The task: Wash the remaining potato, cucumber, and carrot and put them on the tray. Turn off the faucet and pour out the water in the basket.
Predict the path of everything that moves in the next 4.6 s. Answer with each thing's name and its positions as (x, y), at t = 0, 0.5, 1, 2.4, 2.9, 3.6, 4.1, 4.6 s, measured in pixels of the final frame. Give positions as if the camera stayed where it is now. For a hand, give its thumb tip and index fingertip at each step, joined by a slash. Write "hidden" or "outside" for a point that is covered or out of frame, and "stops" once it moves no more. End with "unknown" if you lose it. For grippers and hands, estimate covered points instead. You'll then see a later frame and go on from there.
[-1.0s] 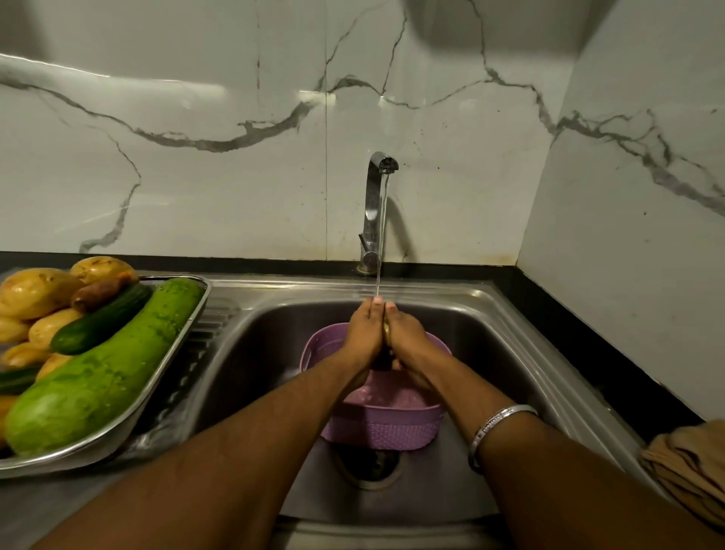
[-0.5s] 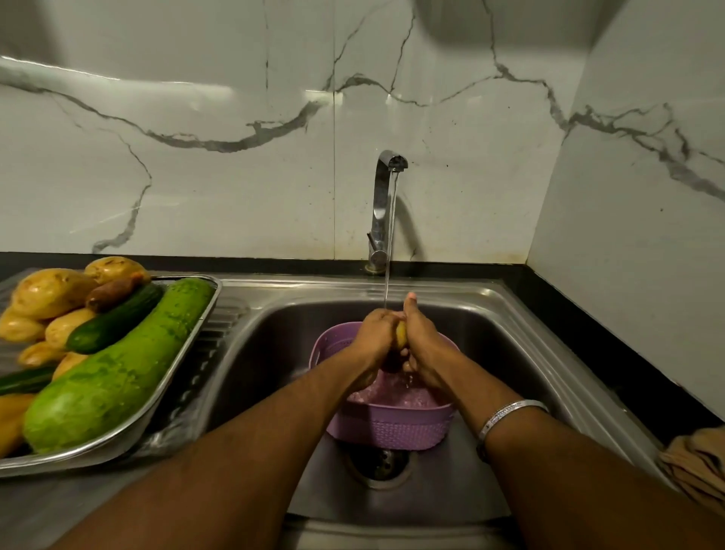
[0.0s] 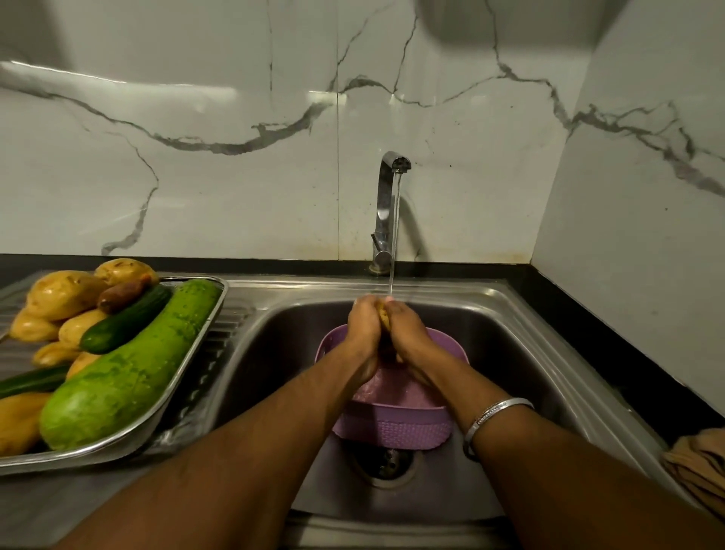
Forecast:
yellow potato: (385, 320) (385, 338) (376, 352) (358, 309) (7, 334) outside stops
left hand: (383, 297)/(404, 310) (393, 363)/(390, 327) (381, 366)/(373, 346) (361, 340)/(358, 294) (22, 383)/(33, 313) (5, 495)/(54, 467) outside (322, 424)/(303, 341)
right hand: (389, 302)/(369, 314) (398, 327)/(395, 341) (409, 287)/(408, 283) (426, 349)/(432, 354) (423, 358)/(431, 368) (425, 364)/(435, 370) (444, 359)/(463, 376) (477, 417)/(478, 414)

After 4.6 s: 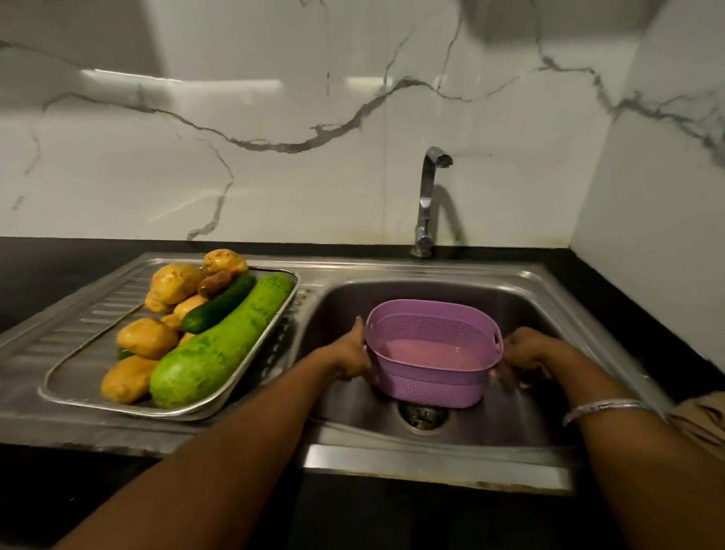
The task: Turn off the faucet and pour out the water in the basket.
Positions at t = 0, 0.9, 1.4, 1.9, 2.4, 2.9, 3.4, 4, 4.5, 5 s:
purple plastic basket: (433, 353) (436, 339) (418, 287) (331, 194) (276, 225) (271, 223) (278, 224) (270, 219) stops
brown cloth: (701, 422) (701, 422) (701, 422) (701, 422) (701, 422) (701, 422) (701, 422) (701, 422) (614, 407) (301, 379)
left hand: (372, 379)/(355, 312) (391, 295)/(380, 294) (374, 262)/(352, 253) (270, 153)/(265, 151) (225, 186)/(224, 188) (232, 180)/(210, 172) (265, 189)/(243, 165) (518, 377)/(502, 356) (307, 409)/(319, 402) (263, 360)/(305, 382)
right hand: (507, 383)/(508, 380) (488, 289)/(492, 318) (502, 239)/(497, 277) (359, 185)/(394, 187) (284, 197)/(322, 213) (286, 193)/(329, 206) (305, 205)/(346, 199) (545, 375)/(552, 341) (640, 526)/(608, 489) (250, 495)/(281, 455)

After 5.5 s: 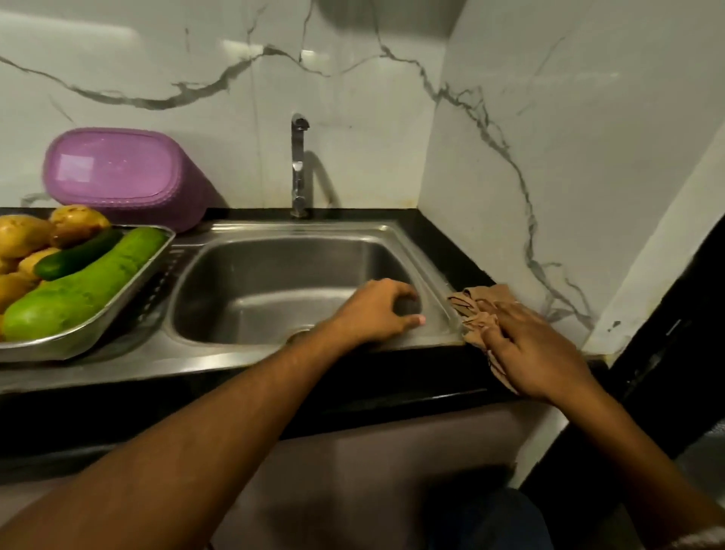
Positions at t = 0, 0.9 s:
brown cloth: (485, 321) (400, 214)
left hand: (424, 323)/(418, 297) (431, 310)/(414, 262)
right hand: (490, 325)/(482, 302) (389, 214)/(396, 203)

